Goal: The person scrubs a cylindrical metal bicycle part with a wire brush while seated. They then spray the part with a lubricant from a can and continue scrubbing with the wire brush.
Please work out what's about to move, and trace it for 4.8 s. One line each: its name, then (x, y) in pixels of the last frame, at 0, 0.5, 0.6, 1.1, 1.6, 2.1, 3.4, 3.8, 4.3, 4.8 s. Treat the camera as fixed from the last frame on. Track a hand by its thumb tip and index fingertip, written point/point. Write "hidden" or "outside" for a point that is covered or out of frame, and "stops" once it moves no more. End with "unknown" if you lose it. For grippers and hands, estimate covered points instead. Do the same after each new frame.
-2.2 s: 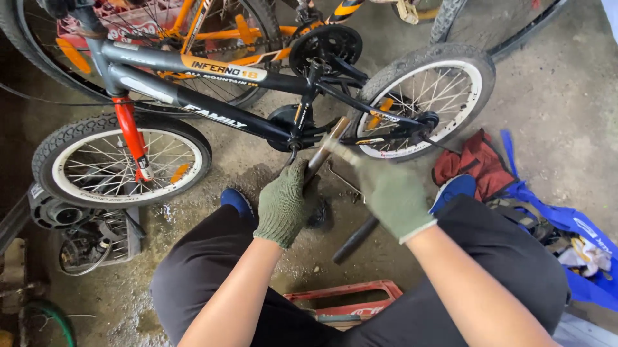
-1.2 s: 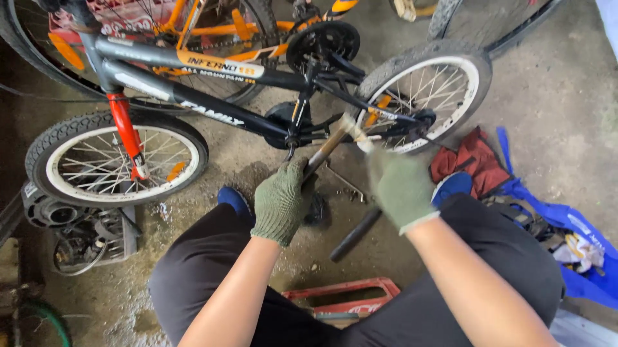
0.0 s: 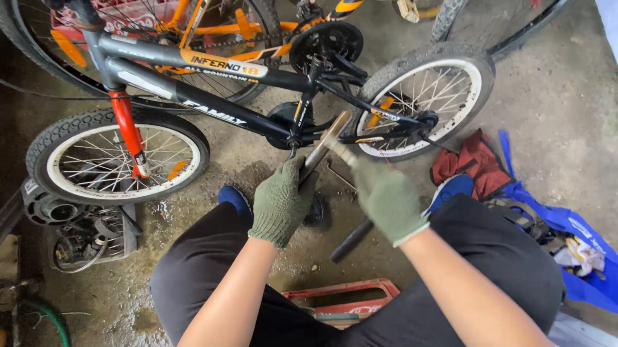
small wire brush: (348, 156) (359, 140) (346, 155) (354, 149) (362, 131) (350, 147) (356, 143) (339, 162) (350, 152) (366, 130)
right hand: (373, 149)/(376, 141) (369, 162)/(370, 149) (370, 166)/(372, 153) (368, 159)/(372, 145) (373, 148)/(370, 135) (361, 155)/(367, 154) (364, 152)/(367, 153) (356, 180)/(356, 170) (365, 160)/(337, 130) (377, 149)/(378, 140)

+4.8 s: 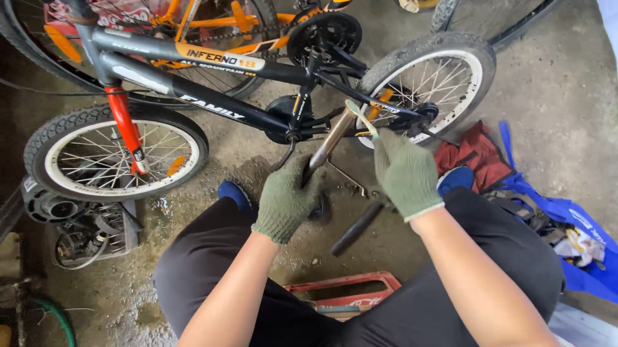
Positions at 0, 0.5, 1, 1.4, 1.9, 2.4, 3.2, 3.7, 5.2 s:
small wire brush: (369, 125) (353, 147) (348, 146) (368, 127) (378, 111) (361, 121) (338, 158) (379, 119) (351, 135)
left hand: (322, 172)/(314, 162) (322, 170)/(313, 162) (321, 171)/(311, 163) (319, 164)/(315, 162) (322, 171)/(323, 179) (314, 163)/(326, 177) (305, 167)/(329, 179) (323, 172)/(336, 183) (312, 191)/(304, 205)
right hand: (379, 145)/(381, 135) (368, 152)/(340, 123) (362, 162)/(363, 157) (381, 144)/(375, 130) (382, 130)/(386, 116) (364, 147)/(371, 134) (352, 178)/(352, 166) (384, 142)/(383, 125) (359, 151)/(357, 143)

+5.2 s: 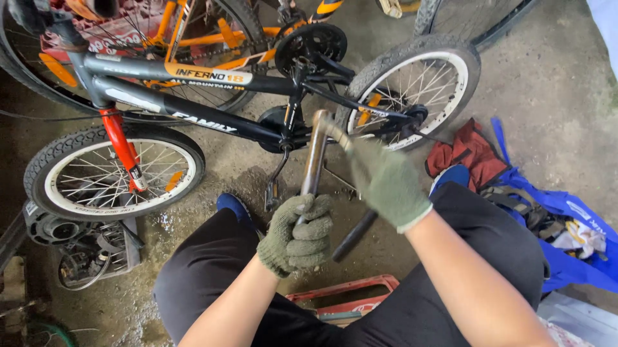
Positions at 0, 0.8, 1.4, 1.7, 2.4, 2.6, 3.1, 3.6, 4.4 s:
rusty metal seat post tube: (313, 168) (307, 168) (326, 169) (318, 158) (323, 166) (323, 167) (327, 167) (320, 169) (312, 168)
small wire brush: (344, 142) (326, 178) (373, 123) (377, 120) (353, 136) (344, 154) (352, 135) (334, 177) (344, 153)
left hand: (307, 199)/(300, 213) (297, 197)/(292, 215) (317, 204)/(315, 220) (334, 186)/(327, 193) (332, 193)/(330, 193) (333, 199)/(325, 200) (330, 208)/(319, 204) (318, 211)/(310, 212) (315, 204)/(303, 211)
right hand: (352, 157)/(350, 149) (342, 196)/(336, 182) (372, 148)/(366, 134) (379, 142)/(377, 124) (360, 150)/(360, 139) (358, 174)/(358, 163) (365, 152)/(360, 136) (348, 185)/(346, 174) (354, 163)/(352, 152)

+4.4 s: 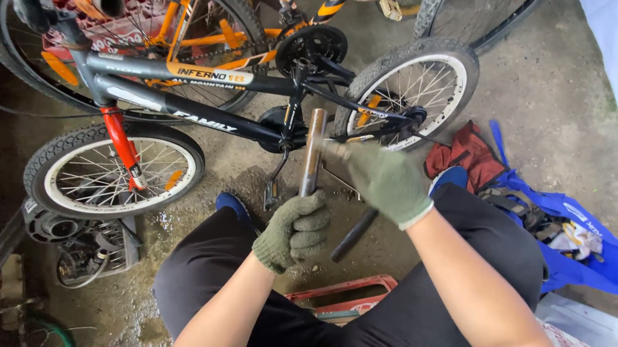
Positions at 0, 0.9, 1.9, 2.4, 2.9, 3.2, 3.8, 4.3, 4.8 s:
rusty metal seat post tube: (311, 166) (327, 168) (326, 169) (332, 170) (323, 169) (325, 166) (326, 168) (338, 175) (321, 164)
small wire brush: (343, 151) (349, 139) (352, 146) (359, 145) (370, 143) (361, 140) (352, 150) (368, 138) (348, 155)
left hand: (314, 202)/(302, 209) (342, 198)/(335, 199) (340, 199)/(335, 200) (345, 207)/(340, 201) (336, 202)/(334, 217) (336, 203)/(334, 199) (338, 200)/(328, 198) (348, 209)/(337, 205) (337, 192)/(329, 193)
right hand: (353, 161)/(350, 151) (361, 152)/(359, 144) (362, 154)/(361, 148) (369, 158)/(366, 147) (379, 154)/(378, 140) (371, 150)/(366, 136) (363, 158)/(360, 151) (373, 151)/(376, 141) (356, 165)/(358, 162)

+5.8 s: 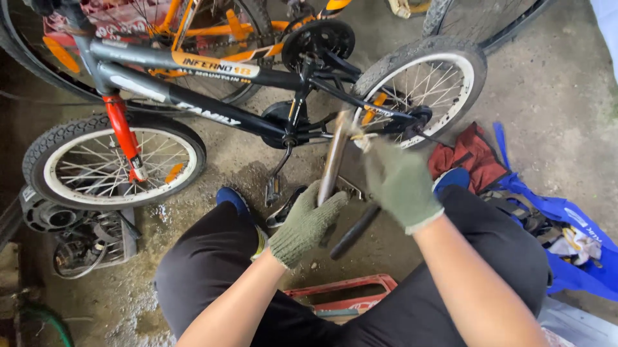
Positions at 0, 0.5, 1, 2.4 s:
small wire brush: (363, 141) (348, 167) (363, 135) (341, 169)
left hand: (343, 199)/(337, 198) (339, 192)/(331, 191) (341, 199)/(335, 196) (336, 192)/(328, 190)
right hand: (367, 156)/(369, 150) (358, 181)/(364, 166) (372, 148)/(370, 138) (348, 187)/(353, 174)

